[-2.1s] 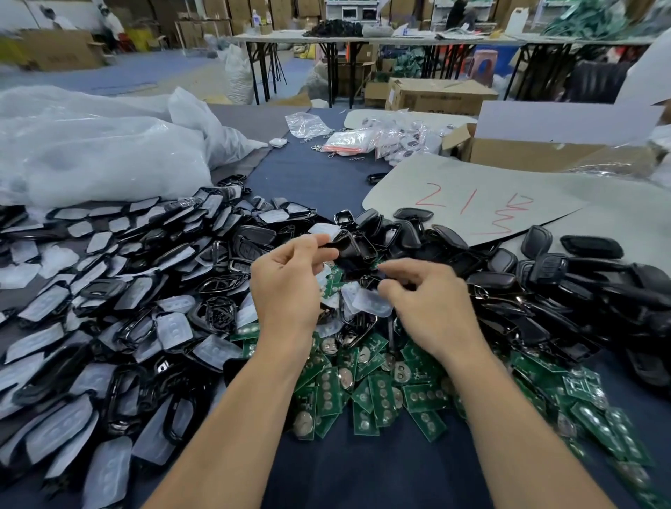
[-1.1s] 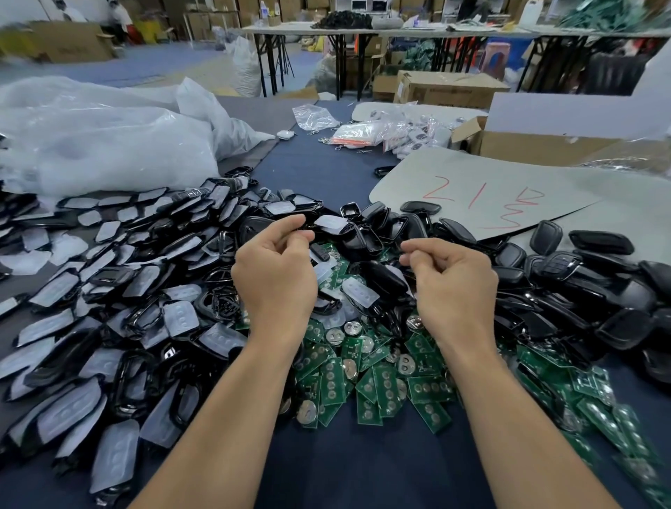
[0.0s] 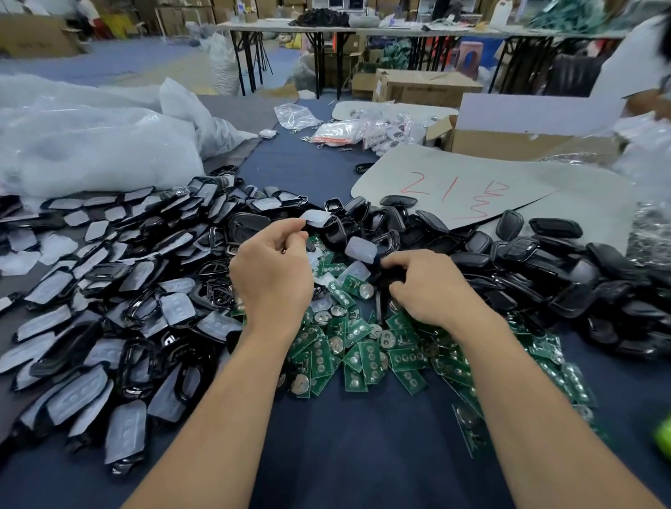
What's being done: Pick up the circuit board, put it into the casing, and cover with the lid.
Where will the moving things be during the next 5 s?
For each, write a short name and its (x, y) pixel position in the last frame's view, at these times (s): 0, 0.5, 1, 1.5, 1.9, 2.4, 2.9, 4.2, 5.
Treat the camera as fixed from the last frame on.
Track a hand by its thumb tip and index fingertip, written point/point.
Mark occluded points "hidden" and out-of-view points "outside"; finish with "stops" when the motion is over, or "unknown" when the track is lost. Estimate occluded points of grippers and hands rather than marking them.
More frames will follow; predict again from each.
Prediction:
black key fob casing: hidden hidden hidden (398, 241) (373, 304) (354, 297) (350, 298) (414, 322) (476, 375)
green circuit board: hidden hidden hidden hidden hidden (394, 310) (402, 316) (445, 306) (481, 374)
left hand: (293, 233)/(306, 222) (363, 251)/(370, 234) (359, 257)/(348, 241) (364, 244)/(386, 252) (363, 313)/(363, 279) (345, 329)/(353, 289) (339, 327)/(344, 293) (392, 337)/(406, 304) (453, 390)/(479, 350)
right hand: (394, 285)/(380, 263) (415, 259)/(412, 251) (439, 248)/(434, 231) (420, 244)/(405, 231) (428, 315)/(410, 305) (404, 319)/(398, 320) (402, 327)/(411, 312) (453, 326)/(466, 316) (506, 367)/(484, 351)

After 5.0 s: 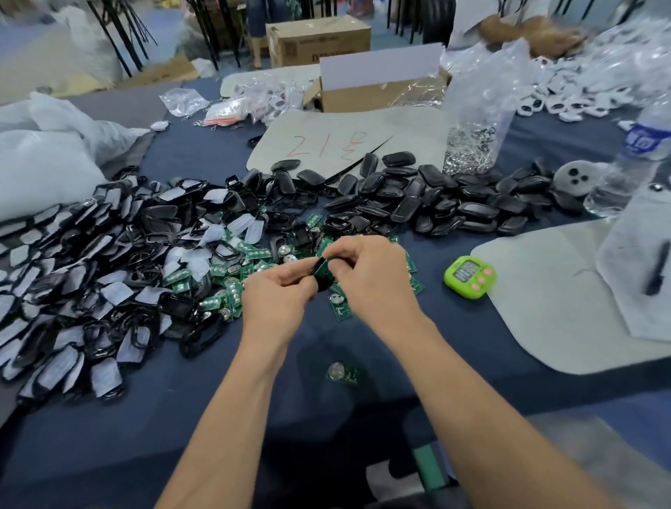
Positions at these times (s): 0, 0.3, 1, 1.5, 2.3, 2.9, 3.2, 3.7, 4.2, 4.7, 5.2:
black key fob casing: (322, 271) (320, 266) (303, 253) (288, 246) (284, 246) (278, 255) (276, 256) (268, 256) (266, 250) (262, 249) (260, 254)
green circuit board: (323, 269) (323, 266) (304, 255) (294, 246) (286, 247) (279, 258) (274, 259) (272, 254) (269, 247) (264, 251) (270, 253)
left hand: (312, 284)/(319, 256) (317, 278)/(319, 255) (299, 261)/(301, 243) (288, 272)/(290, 233) (285, 260)/(279, 237) (291, 278)/(291, 255) (286, 283)/(286, 259) (282, 271)/(284, 248) (274, 262)/(279, 241) (263, 268)/(269, 241) (276, 280)/(279, 248)
right hand: (336, 260)/(322, 255) (333, 255)/(325, 245) (310, 248)/(307, 236) (303, 236)/(298, 224) (293, 235)/(289, 228) (287, 254)/(283, 242) (279, 253)/(273, 245) (272, 253)/(281, 239) (273, 247)/(279, 234) (271, 250)/(278, 248) (275, 247)/(283, 244)

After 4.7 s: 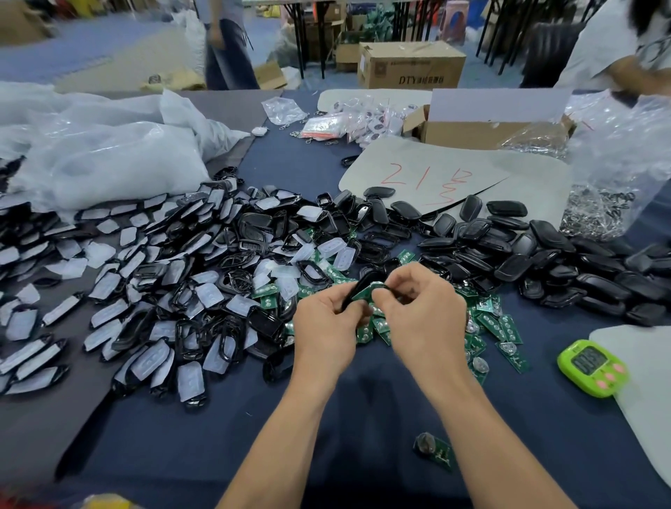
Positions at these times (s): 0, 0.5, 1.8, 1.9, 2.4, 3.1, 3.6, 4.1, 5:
green circuit board: (369, 292) (373, 294) (388, 276) (401, 271) (402, 267) (378, 286) (381, 289) (385, 288) (375, 291)
left hand: (359, 305)/(376, 281) (376, 324)/(388, 293) (348, 317)/(358, 300) (344, 314)/(359, 301) (355, 300)/(365, 296) (361, 300)/(370, 296) (370, 307)/(381, 300) (373, 306)/(386, 301) (366, 302)/(371, 292)
right hand: (376, 291)/(386, 292) (379, 288)/(391, 288) (400, 279)/(408, 282) (413, 273)/(422, 273) (416, 264)/(416, 258) (391, 276)/(392, 276) (397, 281)/(396, 292) (401, 281)/(401, 290) (390, 277)/(398, 294)

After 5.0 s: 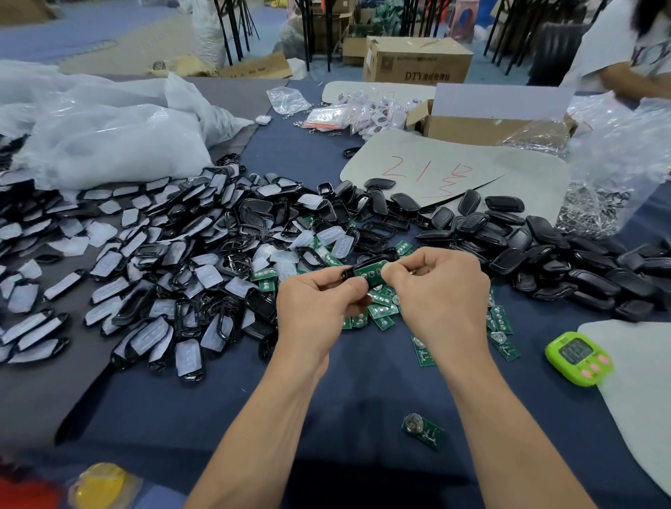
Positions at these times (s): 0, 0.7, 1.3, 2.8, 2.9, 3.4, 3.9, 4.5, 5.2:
black key fob casing: (365, 272) (351, 294) (263, 274) (249, 300) (269, 299) (308, 288) (322, 290) (320, 293) (330, 294)
green circuit board: (371, 274) (355, 298) (265, 273) (246, 288) (266, 286) (307, 289) (322, 291) (320, 294) (330, 296)
black lid with translucent button pad: hidden hidden hidden (295, 284) (305, 290) (341, 292) (359, 287) (358, 286) (369, 296)
left hand: (362, 285)/(367, 275) (354, 310)/(374, 291) (264, 288)/(270, 257) (255, 303)/(258, 271) (276, 310)/(283, 283) (336, 289)/(333, 285) (356, 294)/(352, 284) (352, 296)/(348, 290) (365, 300)/(360, 295)
right hand: (386, 262)/(393, 277) (363, 290)/(356, 281) (281, 284)/(277, 265) (296, 285)/(298, 269) (307, 290)/(306, 275) (342, 288)/(341, 277) (363, 290)/(363, 289) (359, 297)/(354, 298) (366, 292)/(368, 287)

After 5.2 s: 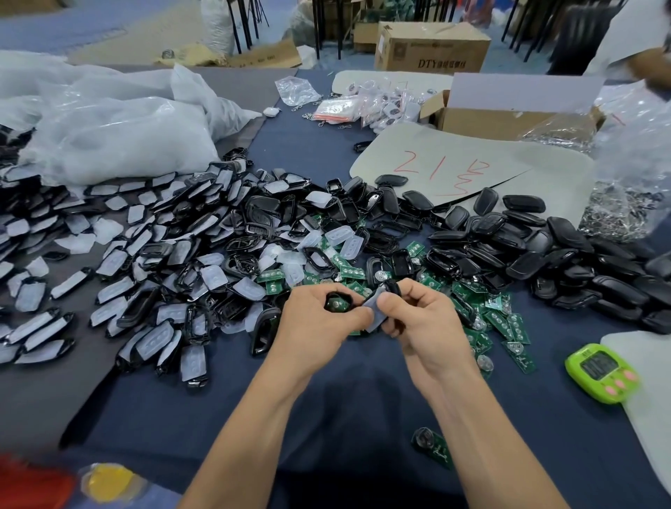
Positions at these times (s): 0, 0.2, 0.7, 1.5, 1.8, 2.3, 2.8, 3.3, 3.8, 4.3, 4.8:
black key fob casing: (338, 302) (338, 303) (332, 301) (316, 312) (312, 319) (315, 301) (319, 318) (339, 311) (343, 311) (347, 323) (374, 321)
green circuit board: (338, 304) (338, 305) (331, 302) (313, 313) (314, 309) (315, 302) (327, 306) (340, 310) (342, 309) hidden hidden
black lid with translucent button pad: (379, 304) (378, 304) (371, 301) (362, 321) (362, 314) (359, 312) (373, 297) (365, 309) (359, 313) (352, 323) (377, 321)
left hand: (375, 310)/(370, 304) (377, 308)/(371, 299) (369, 307)/(362, 298) (347, 309)/(353, 289) (338, 299)/(352, 298) (344, 313)/(345, 298) (333, 277)/(350, 283) (338, 309)/(352, 284) (354, 332)/(365, 289) (373, 343)/(363, 305) (359, 324)/(377, 298)
right hand: (376, 299)/(378, 295) (381, 296)/(378, 303) (371, 301)/(368, 305) (370, 326)/(360, 307) (373, 319)/(367, 294) (355, 326)/(368, 306) (362, 321)/(369, 286) (357, 332)/(356, 297) (360, 335)/(353, 296) (359, 349)/(341, 318) (378, 339)/(360, 295)

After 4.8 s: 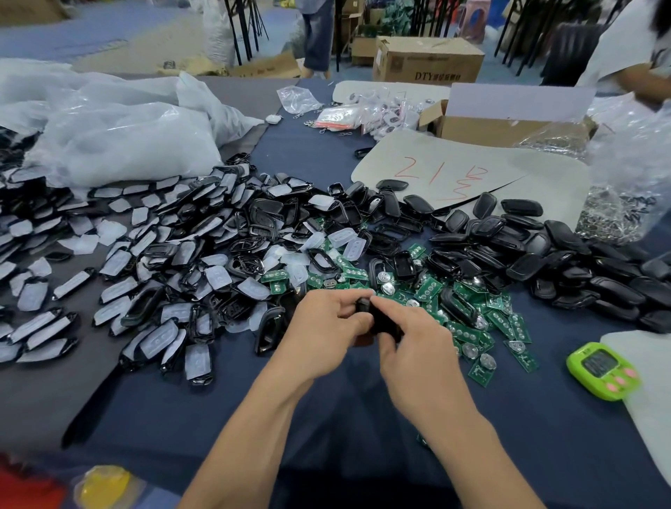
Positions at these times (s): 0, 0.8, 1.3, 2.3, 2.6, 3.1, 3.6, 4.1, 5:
black key fob casing: (379, 319) (374, 322) (375, 324) (371, 331) (379, 329) (365, 333) (365, 316) (363, 312) (612, 237)
black lid with translucent button pad: (382, 319) (376, 321) (377, 323) (373, 329) (379, 327) (366, 333) (368, 316) (364, 312) (612, 237)
left hand: (364, 322)/(382, 296) (361, 311)/(371, 300) (368, 331)/(375, 302) (357, 313)/(367, 311) (375, 319)/(383, 312) (372, 324)/(369, 304) (360, 289)/(386, 305) (348, 288)/(381, 310) (359, 281)/(368, 267)
right hand: (383, 337)/(365, 293) (378, 338)/(365, 298) (369, 342)/(367, 304) (381, 325)/(372, 316) (386, 323)/(378, 312) (376, 332)/(364, 328) (360, 333)/(357, 319) (350, 333)/(345, 328) (457, 268)/(455, 258)

